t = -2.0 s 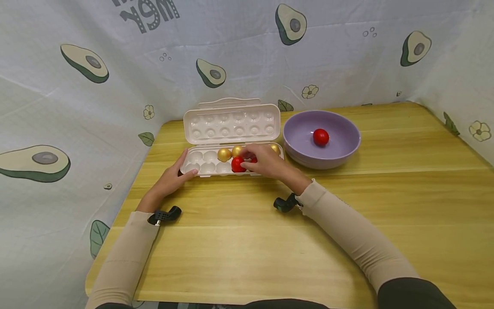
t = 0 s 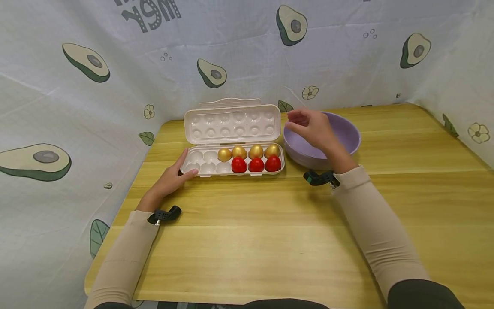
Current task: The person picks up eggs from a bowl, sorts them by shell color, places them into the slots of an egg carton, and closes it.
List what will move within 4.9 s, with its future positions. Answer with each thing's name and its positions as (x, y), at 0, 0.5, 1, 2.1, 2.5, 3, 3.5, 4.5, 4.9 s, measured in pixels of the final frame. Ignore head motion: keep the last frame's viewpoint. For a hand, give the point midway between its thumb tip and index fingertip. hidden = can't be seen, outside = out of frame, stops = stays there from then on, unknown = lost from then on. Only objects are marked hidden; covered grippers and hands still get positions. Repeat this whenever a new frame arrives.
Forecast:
right hand: (296, 120) (309, 116) (318, 115) (326, 120) (327, 122) (326, 127) (324, 133) (322, 143) (320, 143)

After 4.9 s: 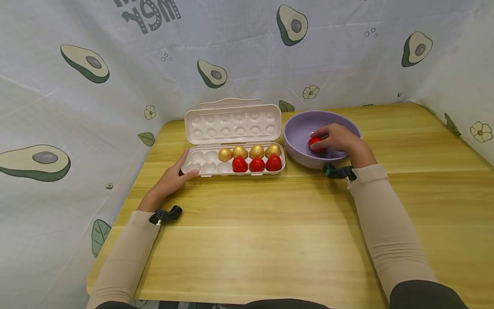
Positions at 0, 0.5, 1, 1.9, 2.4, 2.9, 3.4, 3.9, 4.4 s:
red egg: (316, 144) (313, 143) (311, 136) (298, 125) (273, 131) (245, 140) (227, 150) (223, 159) (223, 161)
right hand: (321, 143) (319, 141) (318, 135) (306, 123) (279, 129) (251, 138) (233, 149) (229, 158) (229, 161)

